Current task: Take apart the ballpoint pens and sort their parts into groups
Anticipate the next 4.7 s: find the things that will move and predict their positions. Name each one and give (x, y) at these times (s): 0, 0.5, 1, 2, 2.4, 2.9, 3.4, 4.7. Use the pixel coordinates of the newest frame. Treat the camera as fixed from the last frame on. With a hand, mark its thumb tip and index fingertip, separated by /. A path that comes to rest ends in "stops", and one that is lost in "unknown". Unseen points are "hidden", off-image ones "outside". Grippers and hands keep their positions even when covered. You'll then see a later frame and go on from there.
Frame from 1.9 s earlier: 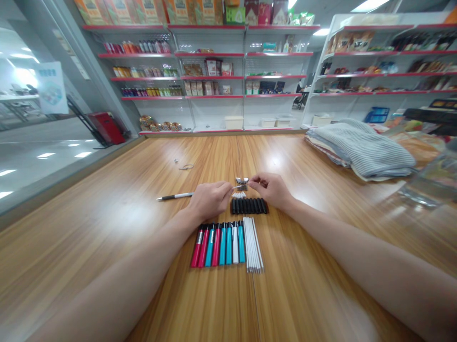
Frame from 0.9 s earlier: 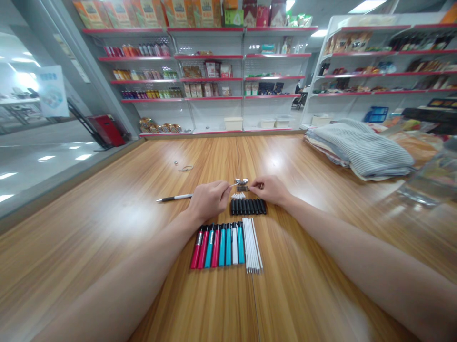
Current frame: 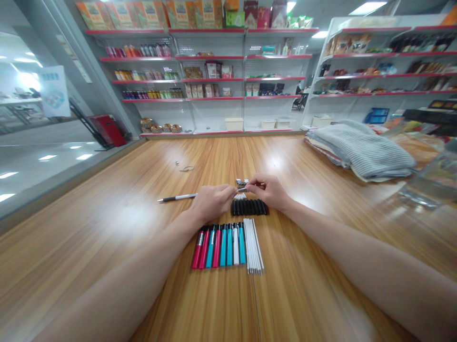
white ink refill: (241, 189) (251, 177) (247, 184) (279, 246) (265, 245) (260, 247) stops
left hand: (236, 195)/(235, 195) (233, 191)/(230, 194) (232, 191)/(229, 192) (228, 191)/(229, 183) (228, 190)/(229, 184) (228, 190)/(229, 184) (227, 189)/(231, 185) (231, 192)/(232, 189)
right hand: (248, 187)/(248, 189) (263, 173)/(266, 177) (258, 181)/(261, 184) (281, 242)/(290, 245) (269, 238)/(273, 241) (265, 242)/(273, 248) (266, 242)/(272, 247) (250, 182)/(250, 181)

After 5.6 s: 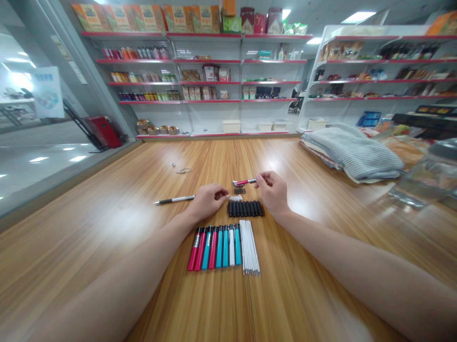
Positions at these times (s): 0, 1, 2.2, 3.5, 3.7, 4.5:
red pen barrel: (246, 182) (239, 188) (181, 245) (188, 247) stops
white ballpoint pen: (176, 199) (176, 199) hidden (185, 198) (200, 191) (226, 177)
black pen grip: (190, 198) (190, 198) (190, 198) (193, 198) (210, 189) (240, 184)
silver pen tip: hidden hidden (202, 195) (201, 197) (217, 187) hidden
left hand: (227, 197)/(228, 196) (232, 195)/(234, 186) (192, 228)/(191, 223) (183, 200)/(183, 199) (200, 193)/(201, 193) (219, 181)/(218, 176)
right hand: (259, 176)/(258, 179) (252, 181)/(251, 183) (254, 184)/(250, 183) (255, 185)/(251, 187) (252, 185)/(248, 184) (246, 188)/(245, 193)

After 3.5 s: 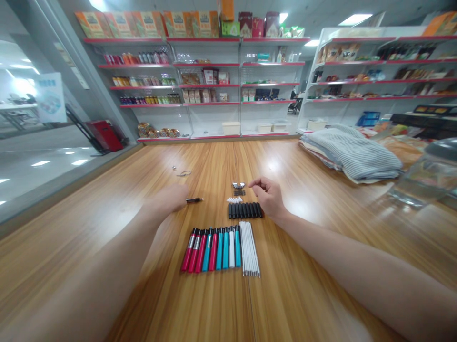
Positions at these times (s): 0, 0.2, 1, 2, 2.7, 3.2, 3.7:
white ballpoint pen: (185, 200) (200, 193) (225, 179) (234, 192) (231, 187) stops
black pen grip: (193, 200) (210, 191) (239, 187) (247, 189) (247, 186) (247, 186) (242, 186)
silver pen tip: (201, 199) (216, 189) hidden hidden hidden hidden (249, 185)
left hand: (183, 202)/(183, 202) (200, 195)/(201, 195) (219, 183)/(217, 179) (222, 190)/(220, 199) (219, 184)/(219, 197) (220, 184)/(220, 196) (216, 182)/(216, 195)
right hand: (254, 186)/(250, 189) (252, 187)/(247, 186) (245, 190)/(245, 195) (252, 183)/(257, 196) (253, 180)/(259, 195) (253, 180)/(257, 195) (250, 185)/(250, 189)

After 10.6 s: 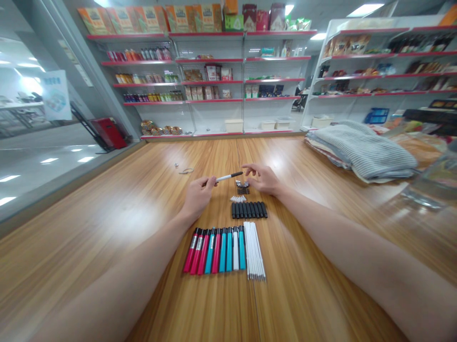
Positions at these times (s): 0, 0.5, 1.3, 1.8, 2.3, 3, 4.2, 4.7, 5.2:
white ballpoint pen: (225, 178) (229, 180) (232, 181) (229, 179) (229, 183) (227, 185) (221, 189) stops
black pen grip: (238, 174) (242, 178) (243, 177) (242, 176) (242, 181) (239, 181) (231, 187) stops
right hand: (249, 179)/(242, 169) (244, 176)/(248, 184) (244, 173)/(249, 182) (244, 175)/(248, 181) (242, 181)/(247, 187) (238, 184)/(240, 184) (234, 188)/(237, 189) (234, 186)/(237, 185) (234, 185)/(237, 183)

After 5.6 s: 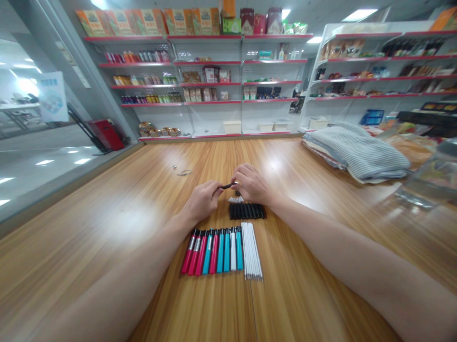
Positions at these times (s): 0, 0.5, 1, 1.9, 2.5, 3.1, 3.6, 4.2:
white ballpoint pen: (218, 190) (218, 190) (218, 191) (204, 196) stops
black pen grip: (228, 186) (230, 185) (228, 187) (252, 173) (269, 200) (270, 205) (266, 209) (266, 210)
left hand: (222, 190)/(225, 190) (224, 191)/(224, 190) (223, 191)/(220, 195) (219, 191)/(215, 198) stops
right hand: (234, 186)/(234, 183) (235, 186)/(233, 184) (232, 186)/(235, 187) (253, 169)/(253, 171) (267, 195)/(269, 196) (267, 195)/(266, 201) (266, 199)/(262, 203) (265, 199)/(258, 199)

